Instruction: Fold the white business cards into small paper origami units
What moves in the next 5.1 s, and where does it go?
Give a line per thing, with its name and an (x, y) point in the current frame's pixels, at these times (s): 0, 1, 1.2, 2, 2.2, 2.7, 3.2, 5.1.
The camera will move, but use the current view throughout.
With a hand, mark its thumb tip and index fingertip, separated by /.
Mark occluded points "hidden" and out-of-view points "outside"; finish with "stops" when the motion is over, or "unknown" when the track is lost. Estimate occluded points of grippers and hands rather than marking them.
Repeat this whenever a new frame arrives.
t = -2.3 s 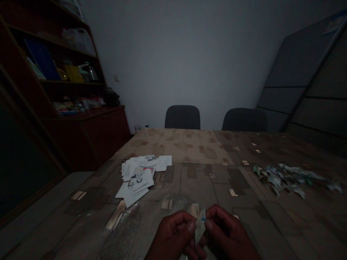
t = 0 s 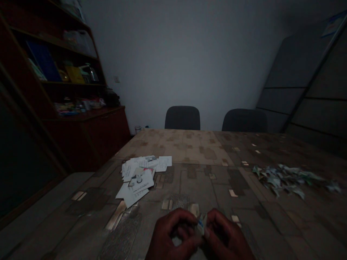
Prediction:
folded white business card: (201, 225) (201, 225) (201, 225) (199, 223) (200, 223) (199, 223) (198, 226) (202, 235)
left hand: (195, 240)/(196, 229) (192, 231)/(196, 234) (193, 232)/(197, 231) (198, 229)/(194, 220) (199, 227)/(196, 222) (199, 226)/(193, 226) (200, 224)/(193, 227) (203, 248)/(198, 253)
right hand: (201, 228)/(209, 238) (200, 226)/(203, 232) (201, 227)/(204, 233) (199, 229)/(203, 227) (201, 228)/(204, 230) (202, 224)/(206, 233) (201, 225)/(204, 231) (205, 220)/(203, 223)

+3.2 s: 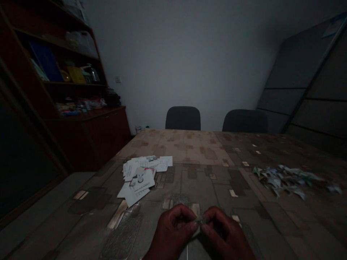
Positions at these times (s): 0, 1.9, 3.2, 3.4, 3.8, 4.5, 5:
folded white business card: (199, 225) (203, 234) (203, 236) (201, 239) (203, 234) stops
left hand: (201, 224)/(194, 226) (203, 247)/(199, 253) (201, 258)/(203, 257) (201, 257)/(204, 256) (201, 257)/(204, 255) outside/(201, 258) (186, 251)/(198, 245)
right hand: (202, 224)/(205, 230) (206, 220)/(204, 223) (205, 222)/(202, 218) (203, 227)/(201, 218) (204, 213)/(202, 215) (211, 233)/(201, 221) (210, 232)/(209, 232)

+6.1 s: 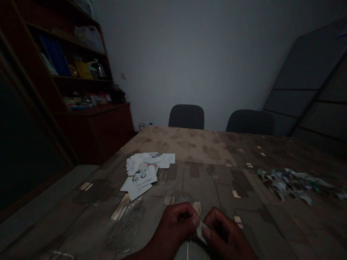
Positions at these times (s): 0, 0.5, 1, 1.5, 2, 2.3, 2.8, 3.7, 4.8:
folded white business card: (201, 230) (203, 221) (201, 224) (201, 232) (201, 231) (202, 226) (204, 227) (201, 222) (202, 218)
left hand: (202, 217)/(195, 228) (202, 213)/(197, 213) (200, 211)/(194, 211) (201, 217)/(199, 220) (199, 217)/(198, 218) (199, 222)/(195, 216) (201, 228)/(197, 216) (197, 218)/(193, 207) (195, 206)/(196, 201)
right hand: (202, 226)/(209, 236) (205, 218)/(211, 227) (209, 222)/(207, 221) (209, 233)/(203, 237) (210, 234)/(204, 234) (209, 228)/(207, 224) (209, 227)/(206, 224) (210, 226)/(203, 221) (211, 228)/(206, 225)

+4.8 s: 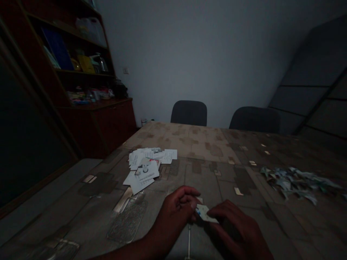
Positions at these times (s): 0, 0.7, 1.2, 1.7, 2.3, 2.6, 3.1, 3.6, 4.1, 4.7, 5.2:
folded white business card: (204, 214) (203, 213) (202, 211) (205, 212) (204, 215) (203, 213) (203, 222) (202, 224) (203, 226) (204, 232) (205, 231)
left hand: (197, 202)/(199, 197) (199, 220)/(202, 206) (202, 218)/(200, 203) (204, 221)/(199, 202) (206, 212)/(196, 215) (202, 206)/(193, 210) (202, 209)/(196, 218) (200, 212)/(195, 217) (200, 213)/(194, 216) (203, 215)/(197, 221) (206, 214)/(198, 224)
right hand: (213, 224)/(209, 221) (212, 218)/(212, 226) (211, 221)/(210, 225) (210, 224)/(213, 228) (208, 218)/(212, 233) (211, 213)/(213, 228) (214, 225)/(209, 227) (214, 231)/(208, 233) (212, 241)/(203, 239) (212, 233)/(206, 237) (212, 231)/(206, 232)

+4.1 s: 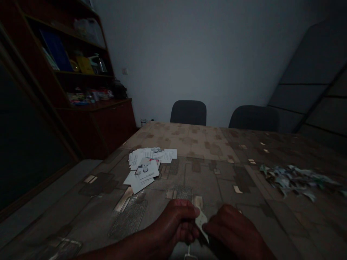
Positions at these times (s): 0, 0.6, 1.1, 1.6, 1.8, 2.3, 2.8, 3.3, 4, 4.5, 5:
folded white business card: (202, 224) (203, 229) (205, 228) (207, 226) (208, 224) (207, 224) (206, 224) (205, 224) (205, 219) (203, 217) (205, 214)
left hand: (200, 211)/(194, 214) (203, 212)/(197, 219) (205, 211)/(198, 222) (206, 217)/(198, 212) (203, 220)/(201, 215) (202, 223)/(203, 227) (202, 223)/(198, 223) (206, 219)/(201, 224) (206, 213)/(199, 217) (203, 211)/(197, 217) (207, 213)/(203, 214)
right hand: (211, 238)/(203, 236) (211, 230)/(205, 234) (212, 228)/(205, 229) (216, 226)/(208, 229) (216, 219)/(211, 226) (214, 225)/(210, 228) (209, 220)/(212, 224) (206, 216)/(212, 226) (207, 210)/(209, 224) (206, 208)/(209, 221) (211, 212)/(212, 221)

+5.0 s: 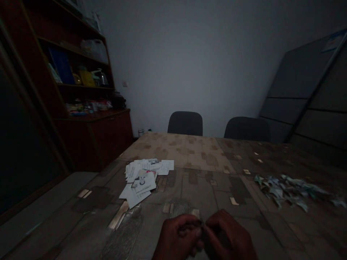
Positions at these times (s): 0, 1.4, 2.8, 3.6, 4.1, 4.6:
left hand: (204, 228)/(200, 229) (198, 234)/(196, 229) (198, 240)/(193, 224) (198, 237)/(192, 221) (201, 235)/(191, 221) (204, 231)/(192, 231)
right hand: (208, 226)/(210, 236) (205, 234)/(207, 242) (201, 231)/(207, 241) (202, 230)/(204, 236) (201, 230)/(203, 231) (206, 231)/(204, 230)

